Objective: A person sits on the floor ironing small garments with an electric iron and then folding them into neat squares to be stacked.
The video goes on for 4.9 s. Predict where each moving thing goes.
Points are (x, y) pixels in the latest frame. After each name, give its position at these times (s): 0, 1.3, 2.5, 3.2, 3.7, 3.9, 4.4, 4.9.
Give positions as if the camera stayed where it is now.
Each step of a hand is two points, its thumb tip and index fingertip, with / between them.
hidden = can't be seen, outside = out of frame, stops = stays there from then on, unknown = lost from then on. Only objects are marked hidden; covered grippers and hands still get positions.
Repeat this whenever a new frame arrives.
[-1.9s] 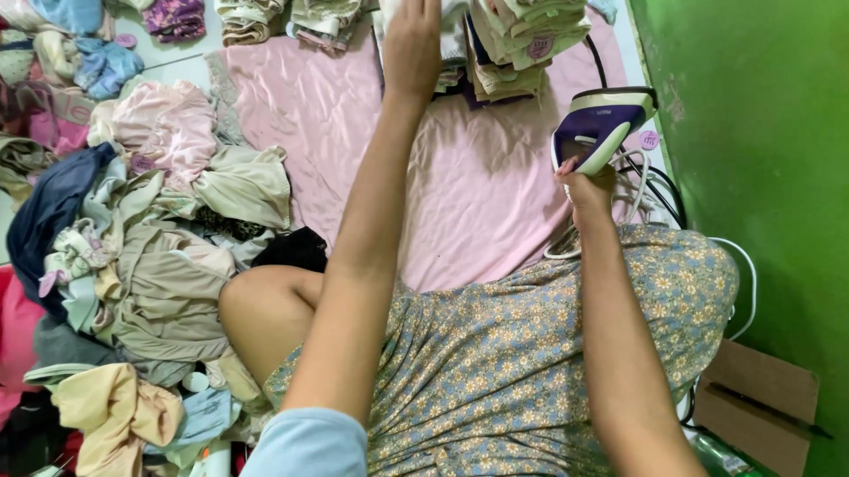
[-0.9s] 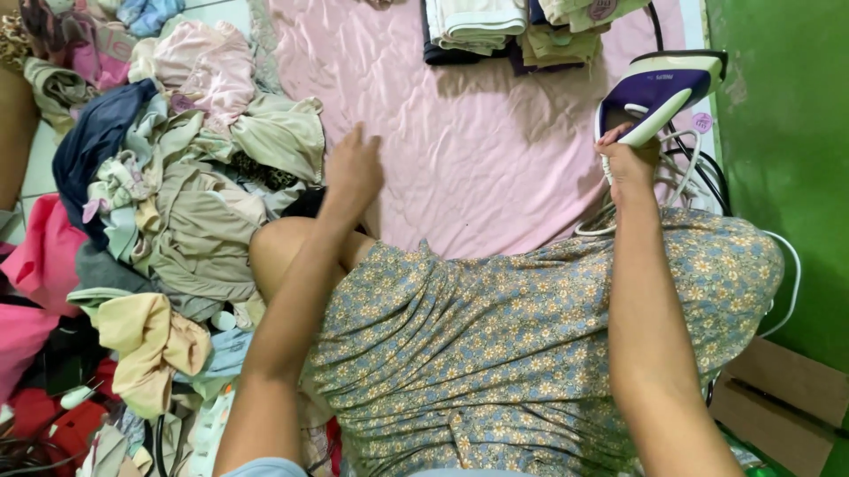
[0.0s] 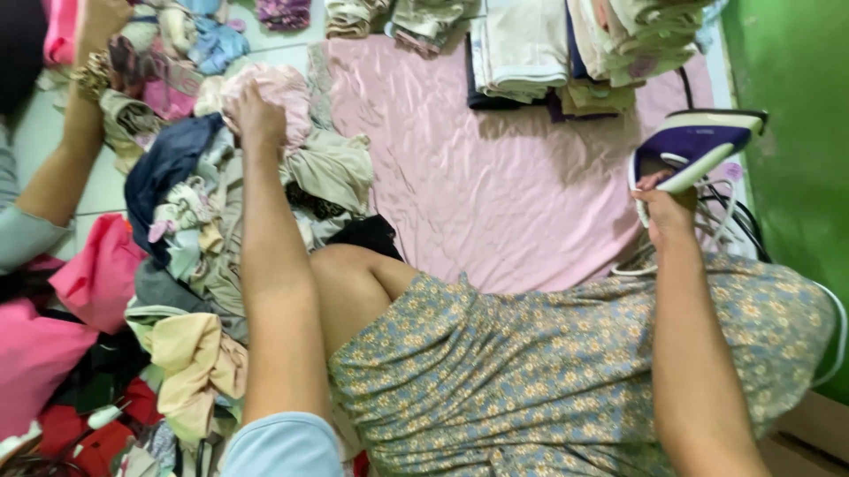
purple and white electric iron: (692, 148) (699, 170) (699, 170) (698, 148) (515, 213) (507, 233) (500, 220) (497, 225)
pale pink lace underwear: (272, 103) (534, 314) (502, 212) (504, 205) (466, 203) (482, 186) (486, 183) (489, 184)
left hand: (274, 108)/(251, 83) (491, 285)/(502, 273) (420, 247)/(426, 244) (420, 225)/(415, 227) (413, 224)/(414, 225) stops
right hand: (633, 192)/(648, 181) (537, 292)/(532, 274) (598, 251)/(608, 235) (689, 151)/(694, 152) (499, 197)/(534, 205) (493, 226)/(522, 209) (481, 211)/(515, 204) (478, 214)/(512, 207)

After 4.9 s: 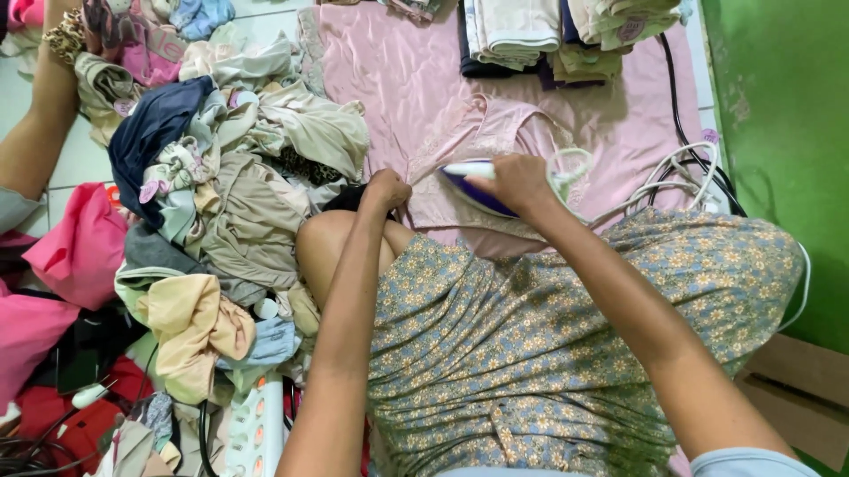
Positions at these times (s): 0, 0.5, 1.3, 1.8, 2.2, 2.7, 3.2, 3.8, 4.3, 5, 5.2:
purple and white electric iron: (488, 186) (533, 134) (618, 139) (672, 100) stops
pale pink lace underwear: (478, 152) (485, 179) (496, 170) (501, 165) (504, 169) (502, 167) (511, 204) (502, 166) (497, 165) (508, 169) (511, 168)
left hand: (403, 192)/(402, 193) (403, 196)/(401, 198) (401, 195)/(400, 201) (410, 190)/(404, 187) (433, 220)/(428, 199) (443, 220)/(435, 202) (434, 188)/(440, 187) (429, 150)/(418, 137) (403, 167)/(401, 160) (413, 175)/(404, 166) (414, 174)/(405, 169)
right hand: (469, 177)/(502, 171) (511, 116)/(552, 121) (626, 115)/(634, 125) (651, 120)/(672, 112) (583, 207)/(604, 189) (559, 218)/(559, 222) (589, 221)/(583, 222) (565, 192)/(592, 171) (583, 206)/(608, 183) (597, 207)/(617, 186) (616, 185)/(629, 177)

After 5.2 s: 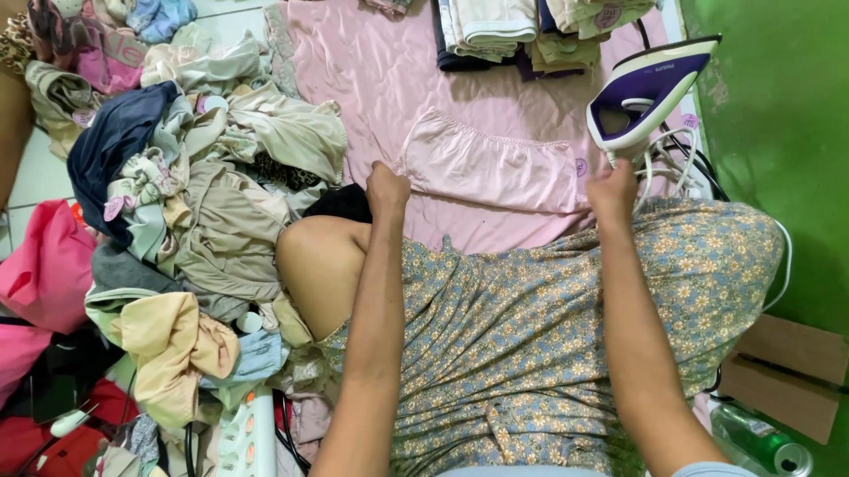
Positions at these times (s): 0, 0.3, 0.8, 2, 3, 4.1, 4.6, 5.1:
purple and white electric iron: (645, 91) (647, 85) (527, 186) (527, 181) (466, 177) (460, 146) (465, 160) (520, 173)
pale pink lace underwear: (491, 167) (493, 166) (462, 162) (458, 165) (435, 148) (437, 172) (462, 182) (457, 165)
right hand: (597, 179)/(609, 171) (631, 115)/(640, 115) (522, 171)/(555, 166) (510, 174)/(542, 169) (448, 166)/(484, 162) (433, 124)/(475, 135) (445, 147)/(482, 144) (504, 158)/(539, 163)

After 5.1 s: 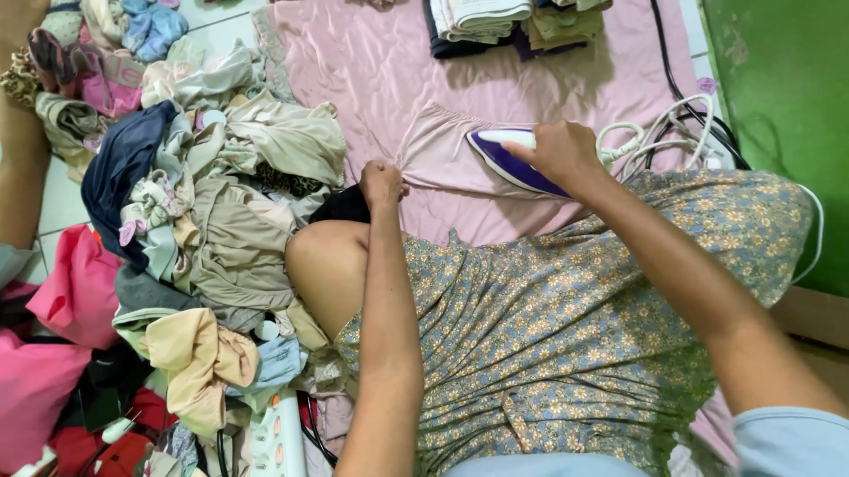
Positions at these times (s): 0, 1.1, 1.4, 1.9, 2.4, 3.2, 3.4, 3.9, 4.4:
purple and white electric iron: (520, 159) (655, 66) stops
pale pink lace underwear: (458, 156) (493, 161) (481, 153) (480, 143) (511, 175) (480, 159) (481, 157) (477, 162) (483, 193)
left hand: (387, 167)/(398, 171) (395, 181)/(387, 188) (450, 192)/(447, 202) (455, 169)/(454, 168) (474, 159)/(464, 143) (462, 209)/(453, 203) (452, 213)/(447, 208) (463, 227)/(459, 205) (458, 191)/(456, 187)
right hand: (502, 145)/(540, 147) (640, 117)/(677, 100) (498, 149)/(497, 127) (484, 140)/(494, 138) (554, 142)/(558, 138) (515, 197)/(525, 198) (519, 200)/(529, 200) (509, 210)/(505, 194) (513, 178)/(525, 175)

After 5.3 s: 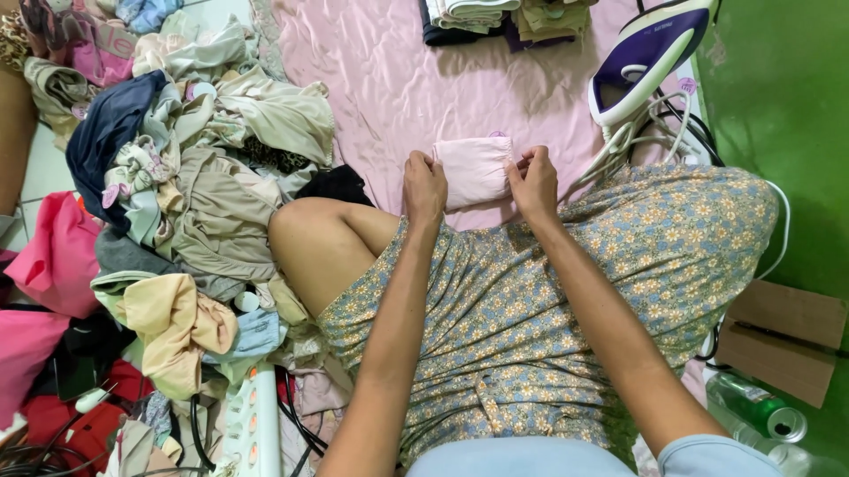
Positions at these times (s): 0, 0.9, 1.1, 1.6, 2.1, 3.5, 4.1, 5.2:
purple and white electric iron: (647, 60) (647, 60) (647, 60) (647, 60) (647, 60) (478, 169) (472, 174) (512, 162)
pale pink lace underwear: (474, 171) (486, 153) (491, 151) (489, 153) (493, 140) (443, 188) (443, 188) (433, 166)
left hand: (440, 165)/(432, 166) (447, 182)/(446, 187) (445, 183)/(450, 184) (448, 168)/(448, 181) (451, 161)/(447, 169) (431, 171)/(439, 173) (429, 177)/(436, 178) (457, 172)/(437, 171)
right hand: (510, 166)/(524, 158) (513, 158)/(521, 160) (515, 159)/(523, 157) (502, 158)/(511, 164) (532, 150)/(544, 135) (470, 143)/(496, 139) (461, 156)/(485, 154) (505, 144)/(532, 143)

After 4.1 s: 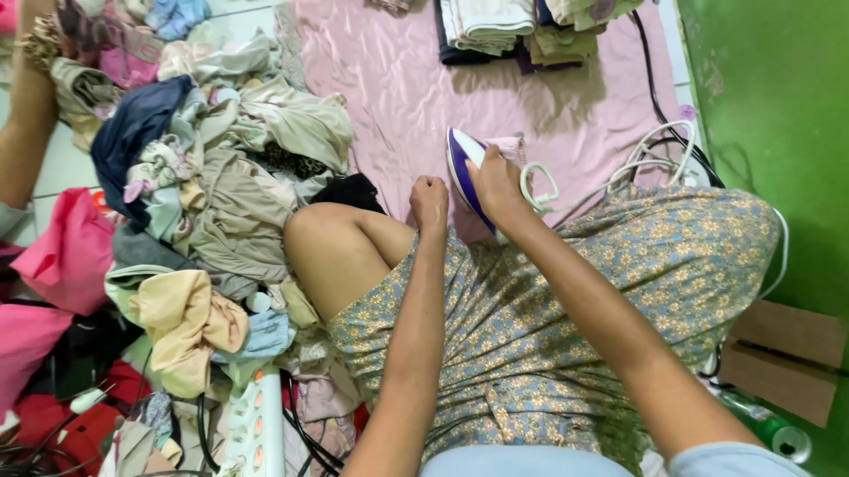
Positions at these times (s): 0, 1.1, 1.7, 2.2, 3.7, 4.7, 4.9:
purple and white electric iron: (478, 180) (516, 171) (561, 148) (581, 131) (552, 151) (537, 154) (570, 133)
pale pink lace underwear: (504, 156) (470, 144) (516, 143) (533, 130) (512, 135) (489, 154) (499, 141)
left hand: (435, 184)/(441, 185) (462, 179)/(443, 178) (458, 180)/(440, 180) (543, 160)/(510, 156) (455, 166)/(438, 166) (447, 174)/(440, 169) (447, 174)/(440, 171)
right hand: (467, 163)/(490, 163) (510, 154)/(535, 155) (559, 126)/(584, 131) (583, 108)/(604, 118) (556, 148)/(576, 146) (530, 133)/(554, 138) (588, 115)/(590, 135)

